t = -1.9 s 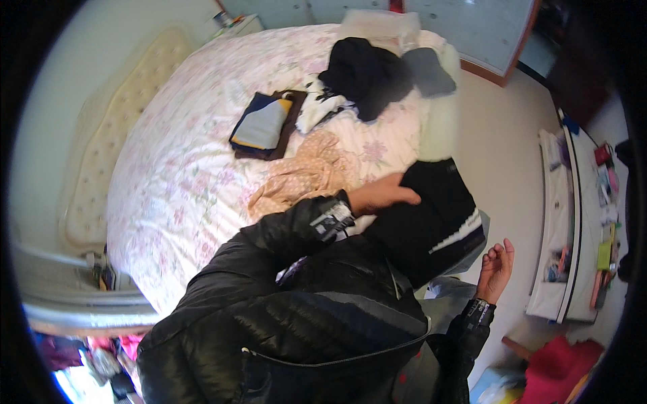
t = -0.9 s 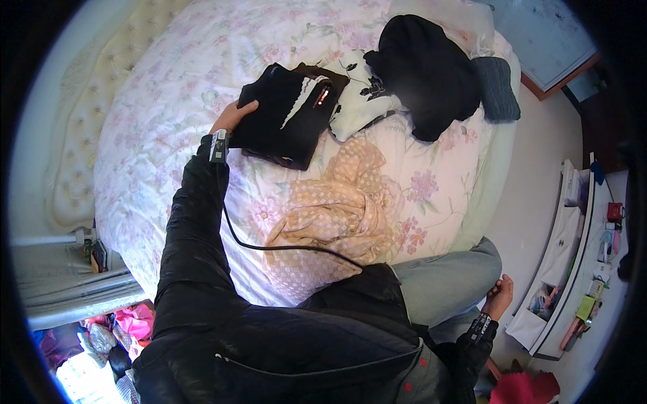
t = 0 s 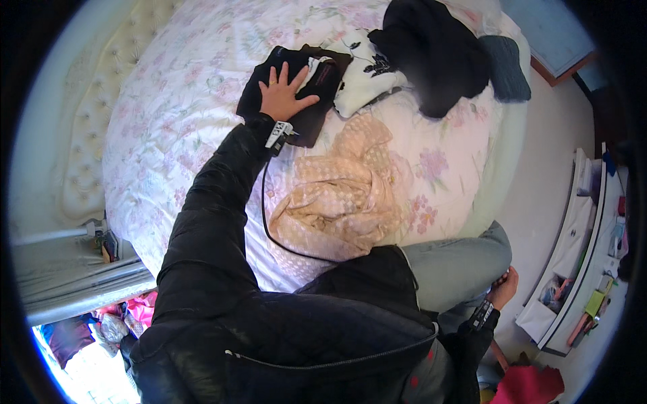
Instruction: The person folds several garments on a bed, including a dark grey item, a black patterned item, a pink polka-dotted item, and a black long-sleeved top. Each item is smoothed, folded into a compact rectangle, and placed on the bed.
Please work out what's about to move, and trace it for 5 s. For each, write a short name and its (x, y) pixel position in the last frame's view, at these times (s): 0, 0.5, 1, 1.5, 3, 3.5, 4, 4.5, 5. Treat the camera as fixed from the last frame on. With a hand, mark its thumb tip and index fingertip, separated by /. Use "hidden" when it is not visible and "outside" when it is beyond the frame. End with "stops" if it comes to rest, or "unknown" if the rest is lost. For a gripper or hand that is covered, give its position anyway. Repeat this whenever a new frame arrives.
pink polka-dotted garment: (339, 199) (346, 209) (425, 272) (544, 277) (549, 333) (557, 320) (543, 334) (505, 328) (524, 319)
left hand: (315, 99)/(305, 67) (315, 201)/(298, 159) (378, 183)/(399, 157) (576, 254)/(585, 245) unknown
right hand: (512, 270)/(510, 267) (493, 276)/(492, 274) (492, 293)/(491, 287) (529, 291)/(533, 262) (546, 332)/(543, 315) (517, 318)/(524, 304) (553, 390)/(557, 373) (550, 334)/(548, 323) (554, 338)/(547, 318)

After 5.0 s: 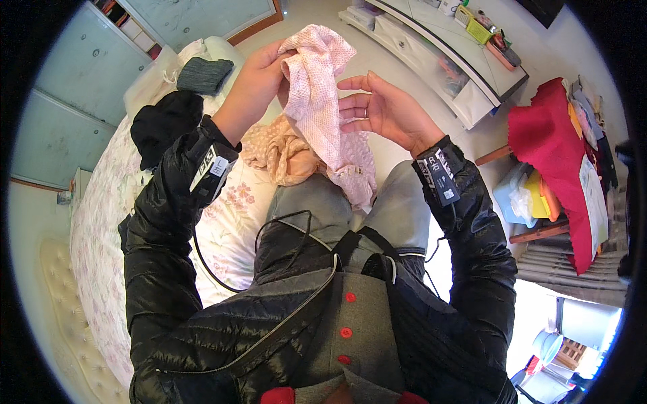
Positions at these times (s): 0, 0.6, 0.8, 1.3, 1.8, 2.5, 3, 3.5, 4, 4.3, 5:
pink polka-dotted garment: (318, 121) (311, 119) (318, 113) (327, 133) (330, 131) (317, 120) (320, 98) (321, 97) (320, 129) (312, 162) (315, 158)
left hand: (294, 55)/(309, 48) (271, 23)/(287, 19) (295, 13)/(312, 14) (303, 59)/(303, 59) (281, 62)/(280, 56) (293, 15)/(304, 17) outside (302, 3)/(313, 2) (267, 77)/(262, 71) (249, 154)/(247, 165) (272, 185)/(282, 170)
right hand: (367, 74)/(338, 89) (335, 135)/(348, 91) (350, 107)/(341, 95) (373, 124)/(367, 103) (408, 116)/(396, 109) (382, 135)/(384, 141) (347, 134)/(345, 139) (329, 147)/(320, 150) (394, 149)/(385, 159) (391, 201)/(388, 195) (384, 214)/(380, 193)

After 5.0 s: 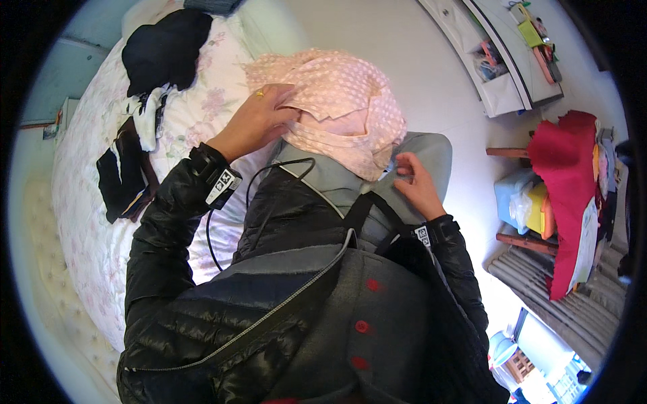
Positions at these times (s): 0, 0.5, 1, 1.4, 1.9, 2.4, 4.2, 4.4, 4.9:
pink polka-dotted garment: (339, 106) (338, 105) (334, 104) (334, 103) (338, 116) (338, 119) outside outside outside
left hand: (281, 128)/(297, 112) (293, 141)/(313, 121) (296, 144)/(300, 114) (282, 129)/(289, 114) (265, 127)/(273, 114) (259, 135)/(255, 127) unknown
right hand: (396, 184)/(397, 160) (373, 163)/(380, 153) (372, 155)/(365, 155) (371, 150)/(365, 140) (398, 187)/(389, 161) (384, 206)/(377, 177) unknown

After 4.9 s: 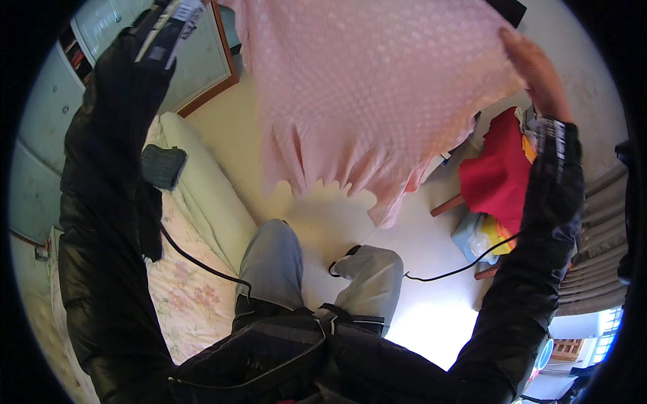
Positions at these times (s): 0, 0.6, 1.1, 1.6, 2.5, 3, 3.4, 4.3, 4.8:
pink polka-dotted garment: (364, 91) (346, 130) (363, 136) (376, 132) (342, 150) (332, 141) (339, 146) (366, 179) (408, 159)
left hand: outside (346, 7)/(351, 19) (413, 49)/(411, 44) (400, 33)/(416, 37) (365, 58)/(375, 54) (357, 57)/(367, 47) (347, 52)/(354, 38) (351, 62)/(360, 56) outside
right hand: (500, 42)/(488, 42) (432, 40)/(417, 44) (416, 21)/(391, 26) (419, 77)/(419, 49) (410, 101)/(395, 92) (382, 84)/(371, 74) (372, 81)/(364, 85) (411, 76)/(400, 62) (374, 220)/(363, 218)

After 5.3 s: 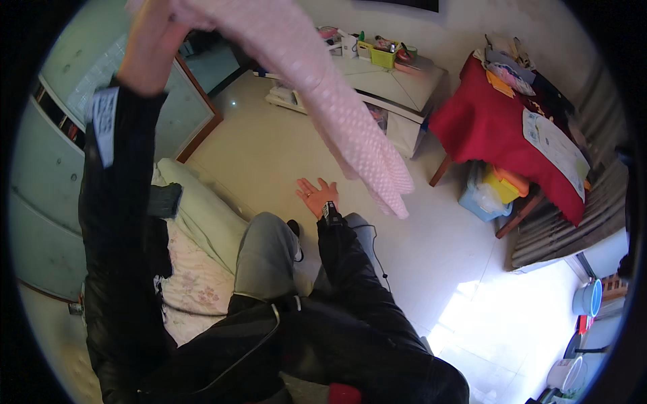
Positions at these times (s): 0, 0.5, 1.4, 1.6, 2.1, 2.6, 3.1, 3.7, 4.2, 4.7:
pink polka-dotted garment: (318, 86) (260, 227) (287, 269) (306, 269) (314, 265) (289, 267) (308, 266) (316, 264) (303, 268) (291, 273)
left hand: outside (130, 236)/(132, 223) (205, 289)/(202, 277) (232, 306)/(233, 279) (221, 270)/(227, 269) (187, 274)/(186, 268) (284, 233)/(282, 214) (328, 230)/(326, 222) (326, 284)/(345, 279) (302, 268)/(318, 257)
right hand: (330, 180)/(315, 176) (374, 202)/(360, 199) (397, 249)/(385, 248) (403, 253)/(391, 252) (396, 227)/(382, 224) (388, 219)/(373, 215) (377, 219)/(369, 216) (373, 219)/(372, 208) (375, 246)/(355, 257) (366, 267)/(364, 259)

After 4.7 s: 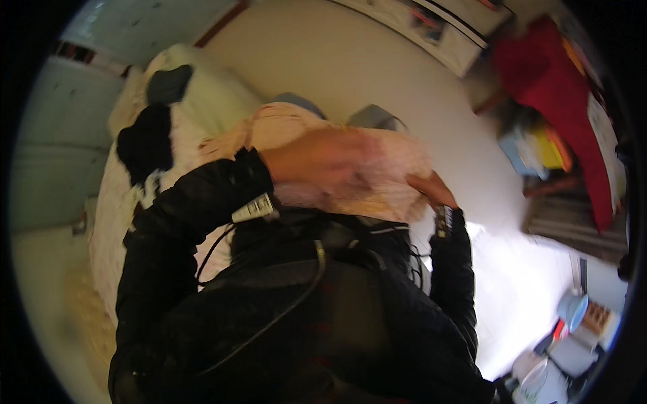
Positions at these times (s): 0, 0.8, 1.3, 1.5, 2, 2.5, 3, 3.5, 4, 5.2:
pink polka-dotted garment: (318, 167) (313, 162) (321, 139) (341, 154) (322, 154) (284, 149) (291, 153) (300, 136) (285, 143) (236, 163)
left hand: (346, 160)/(370, 149) (229, 165)/(230, 166) (187, 135)/(192, 118) (226, 138)/(230, 131) (222, 133)/(233, 130) (213, 143)/(224, 137) (212, 143)/(223, 135) (220, 148)/(229, 140) (211, 144)/(224, 136) (200, 180)/(210, 154)
right hand: (411, 176)/(406, 167) (419, 168)/(415, 167) (503, 128)/(496, 112) (486, 152)/(486, 138) (452, 121)/(446, 98) (308, 151)/(320, 136) (372, 147)/(377, 142) (377, 95)/(376, 85) (372, 100)/(372, 91) (245, 113)/(246, 101)

